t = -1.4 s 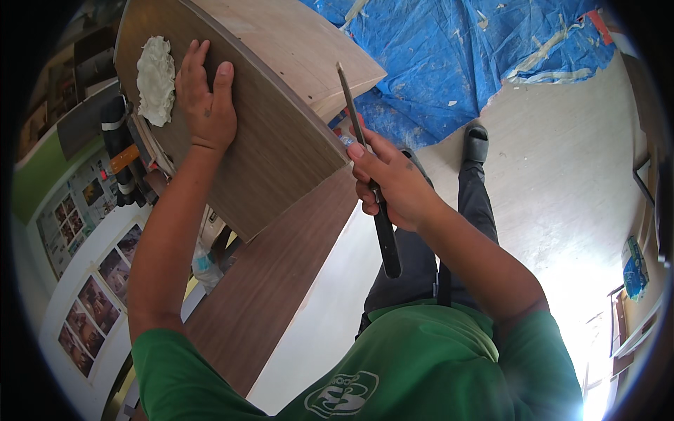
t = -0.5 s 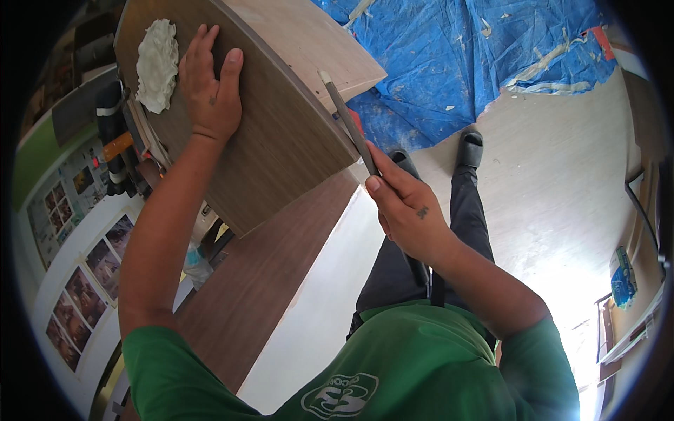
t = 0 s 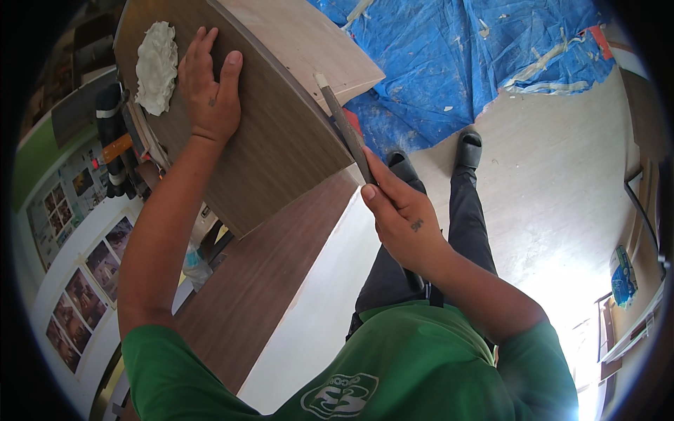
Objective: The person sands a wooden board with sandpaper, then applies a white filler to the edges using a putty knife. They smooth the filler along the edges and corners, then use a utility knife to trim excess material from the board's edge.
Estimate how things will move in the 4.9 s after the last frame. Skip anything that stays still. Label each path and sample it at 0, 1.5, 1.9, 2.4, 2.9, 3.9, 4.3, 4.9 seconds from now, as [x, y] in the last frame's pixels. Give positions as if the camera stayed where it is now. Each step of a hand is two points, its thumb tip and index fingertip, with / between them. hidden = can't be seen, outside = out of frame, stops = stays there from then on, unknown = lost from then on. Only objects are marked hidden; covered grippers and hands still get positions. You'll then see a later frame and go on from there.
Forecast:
black-handled metal file: [371, 182] [371, 175] [369, 180] [369, 173] [375, 163] [369, 158] [397, 151] [390, 188]
right hand: [365, 187]/[364, 153] [365, 182]/[363, 150] [365, 187]/[365, 149] [366, 175]/[368, 139] [362, 188]/[359, 160] [366, 169]/[366, 159] [380, 165]/[380, 163] [386, 196]/[379, 208]

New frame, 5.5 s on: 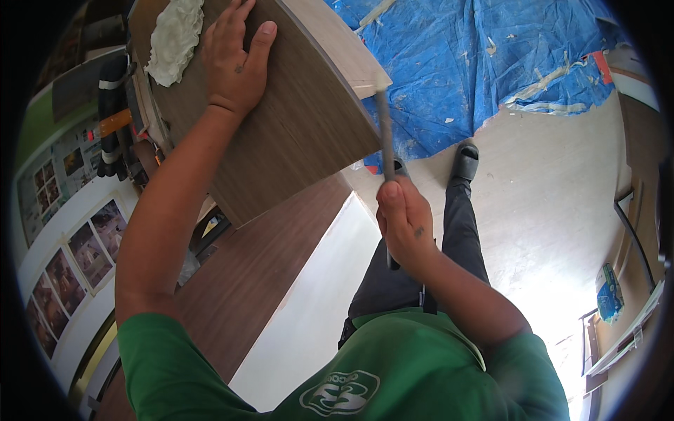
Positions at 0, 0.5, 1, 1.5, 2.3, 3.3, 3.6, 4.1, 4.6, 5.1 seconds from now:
black-handled metal file: [389, 179] [394, 159] [392, 170] [404, 158] [398, 163] [386, 178] [390, 172] [387, 190] [396, 176] [391, 179]
right hand: [389, 181]/[382, 202] [395, 147]/[387, 177] [394, 165]/[389, 195] [402, 141]/[394, 172] [403, 155]/[379, 179] [387, 167]/[373, 202] [392, 160]/[383, 198] [387, 170]/[388, 211] [388, 145]/[395, 184] [386, 157]/[396, 197]

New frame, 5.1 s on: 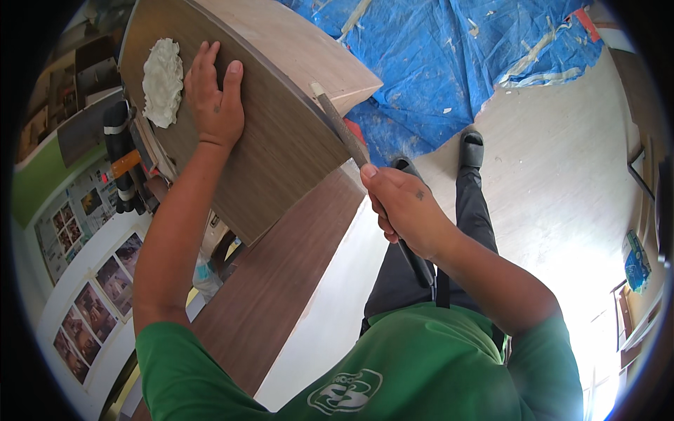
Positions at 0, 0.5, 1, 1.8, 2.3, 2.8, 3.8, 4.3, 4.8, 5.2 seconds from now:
black-handled metal file: [374, 182] [441, 188] [553, 215] [592, 213] [607, 196] [613, 208] [607, 204] [598, 209] [599, 194] [606, 182]
left hand: [235, 64]/[218, 43] [246, 64]/[228, 39] [344, 164]/[359, 150] [377, 151]/[346, 121] [298, 205]/[260, 209] [362, 132]/[323, 106] [366, 121]/[374, 113] [340, 113]/[332, 106] [286, 166]/[254, 169] [249, 175]/[233, 188]
right hand: [365, 161]/[382, 198] [443, 154]/[438, 186] [554, 195]/[550, 217] [589, 202]/[591, 220] [599, 178]/[603, 198] [608, 196]/[611, 216] [602, 195]/[606, 215] [593, 203]/[596, 220] [594, 197]/[600, 211] [601, 185]/[608, 200]

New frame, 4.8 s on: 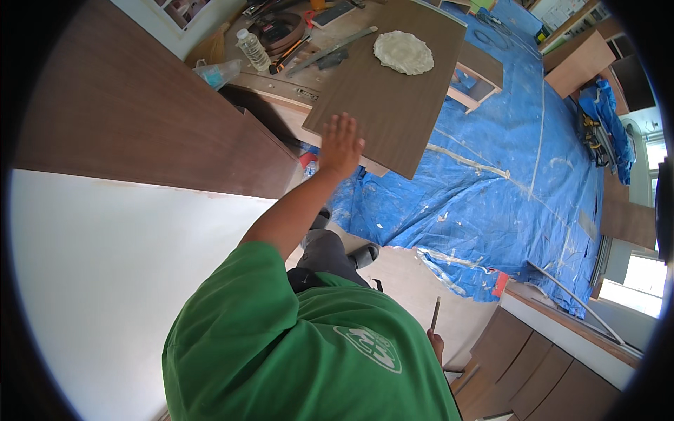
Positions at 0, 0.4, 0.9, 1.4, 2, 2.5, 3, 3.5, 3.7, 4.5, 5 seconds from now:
black-handled metal file: [433, 328] [443, 324] [443, 321] [446, 319] [442, 326] [443, 327] [439, 317] [464, 290] [472, 280] [511, 223] [525, 159]
left hand: [361, 141]/[349, 118] [339, 114]/[317, 100] [313, 126]/[308, 117] [303, 125]/[308, 123] [331, 133]/[323, 132] [370, 150]/[374, 157] [405, 177]/[403, 188] [390, 138]/[384, 133] [361, 97]/[345, 83] [332, 116]/[301, 115] [405, 114]/[379, 103]
right hand: [429, 327]/[426, 339] [439, 323]/[438, 335] [439, 321]/[438, 333] [442, 319]/[441, 331] [439, 325]/[437, 337] [439, 326]/[437, 338] [426, 335]/[423, 346] [447, 308]/[442, 322] [459, 292]/[455, 307] [509, 226]/[514, 237] [520, 159]/[526, 168]

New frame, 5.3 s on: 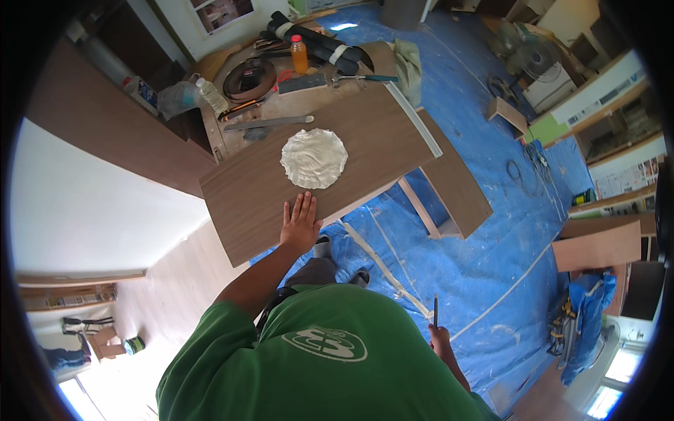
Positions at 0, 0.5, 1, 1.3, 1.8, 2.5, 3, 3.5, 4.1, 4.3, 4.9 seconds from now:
black-handled metal file: [435, 324] [434, 273] [446, 276] [448, 280] [450, 288] [441, 275] [445, 265] [458, 223] [484, 196] [472, 167] [437, 135]
round white cloth: [314, 159] [314, 159] [314, 159] [314, 159] [314, 159] [314, 159] [318, 163] [294, 103] [297, 94] stops
long gray flat file with white tip: [269, 122] [269, 122] [283, 126] [277, 124] [249, 115] stops
small gray sandpaper piece: [257, 134] [257, 134] [257, 134] [257, 134] [257, 134] [267, 93] [265, 109] stops
left hand: [319, 222]/[311, 199] [315, 190]/[309, 174] [275, 136]/[281, 127] [270, 131]/[275, 124] [264, 113]/[267, 110] [278, 99]/[273, 92] [311, 148]/[307, 144] [290, 102]/[281, 97] [271, 140]/[268, 142] [228, 194]/[220, 193] [203, 186]/[210, 198]
right hand: [427, 322]/[429, 331] [432, 294]/[438, 303] [440, 299]/[448, 309] [440, 308]/[447, 319] [442, 306]/[449, 318] [435, 282]/[442, 290] [438, 269]/[446, 277] [454, 230]/[462, 237] [473, 196]/[477, 204] [465, 161]/[465, 167] [427, 122]/[429, 126]

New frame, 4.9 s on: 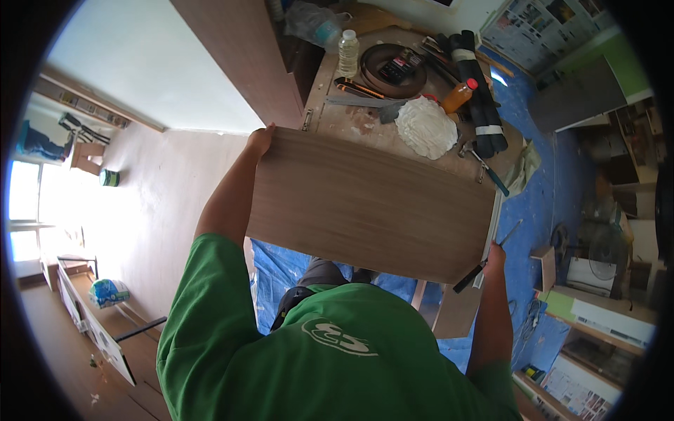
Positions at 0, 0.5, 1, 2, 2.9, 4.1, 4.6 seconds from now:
black-handled metal file: [489, 256] [492, 262] [519, 274] [513, 276] [500, 302] [483, 311] [480, 312]
brown wooden cabinet door panel: [371, 205] [377, 208] [381, 197] [367, 204] [370, 217] [340, 214] [335, 211]
left hand: [272, 120]/[270, 132] [265, 115]/[266, 128] [207, 106]/[226, 110] [233, 139]/[227, 136] [220, 174]/[215, 157] [197, 169]/[225, 163] [181, 174]/[229, 164]
right hand: [493, 240]/[490, 241] [495, 245]/[494, 245] [531, 261]/[529, 256] [524, 265]/[526, 261] [515, 291]/[506, 292] [500, 296]/[488, 305] [498, 297]/[485, 307]

